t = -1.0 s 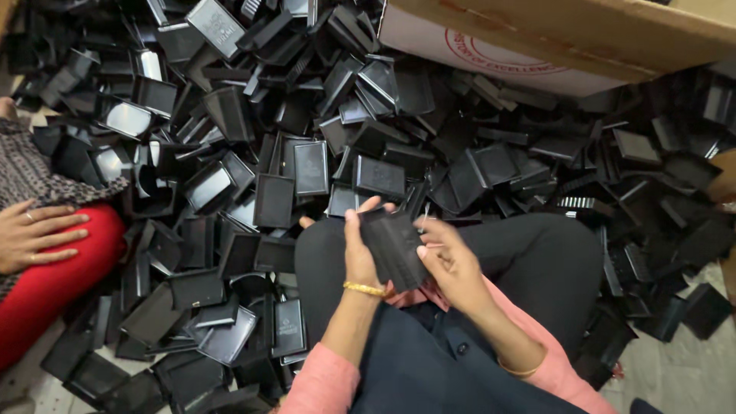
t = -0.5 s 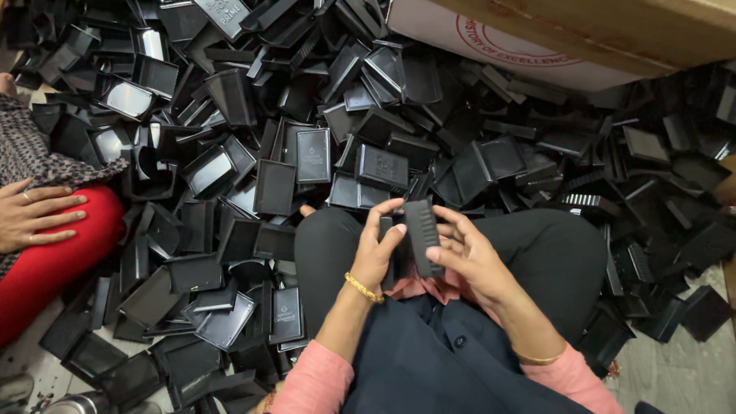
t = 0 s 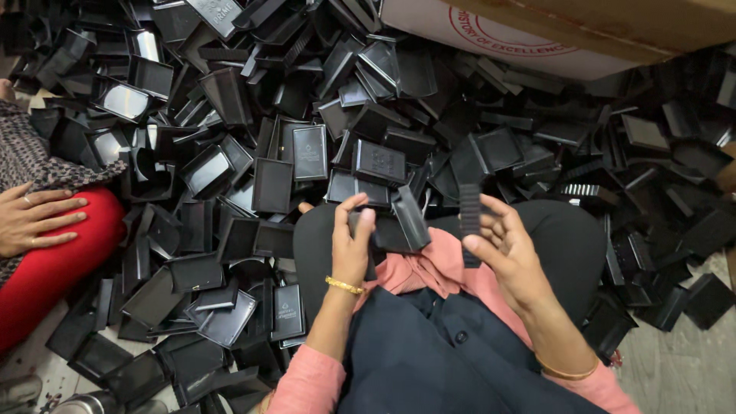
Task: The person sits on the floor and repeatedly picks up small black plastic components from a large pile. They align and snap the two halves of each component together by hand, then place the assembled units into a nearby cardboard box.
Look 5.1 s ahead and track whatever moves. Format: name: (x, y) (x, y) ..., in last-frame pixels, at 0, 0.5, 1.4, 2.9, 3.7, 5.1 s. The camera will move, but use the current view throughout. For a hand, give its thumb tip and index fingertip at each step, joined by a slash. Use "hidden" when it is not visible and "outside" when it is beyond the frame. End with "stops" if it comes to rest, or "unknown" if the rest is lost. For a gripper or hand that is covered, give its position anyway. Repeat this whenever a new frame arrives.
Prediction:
black ribbed plastic case half: (470, 224) (414, 242) (391, 247) hidden hidden hidden
black plastic case half: (365, 241) (401, 228) (385, 254) hidden hidden hidden
black plastic case half: (371, 191) (371, 191) (371, 191) (375, 181) (370, 223) (470, 58)
black ribbed plastic case half: hidden hidden hidden hidden (463, 177) (480, 45)
left hand: (367, 211)/(368, 195) (376, 215)/(400, 194) (335, 205)/(362, 226) (376, 185)/(361, 156) (333, 197)/(365, 183) (359, 203)/(358, 196)
right hand: (462, 243)/(471, 201) (409, 274)/(429, 222) (401, 281)/(401, 247) (628, 8)/outside (461, 212)/(482, 165) (527, 128)/(520, 97)

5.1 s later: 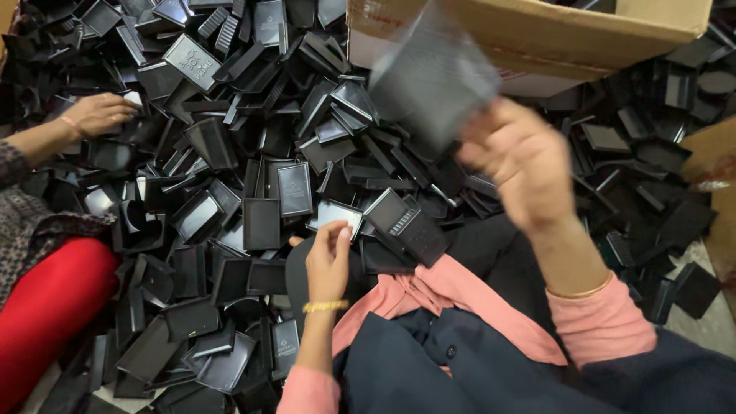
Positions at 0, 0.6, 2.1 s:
black ribbed plastic case half: (397, 221) (410, 229) hidden
left hand: (347, 229)/(346, 224) (304, 222)/(318, 208) (389, 217)/(373, 202)
right hand: (490, 144)/(480, 117) (422, 255)/(433, 207) (495, 126)/(486, 106)

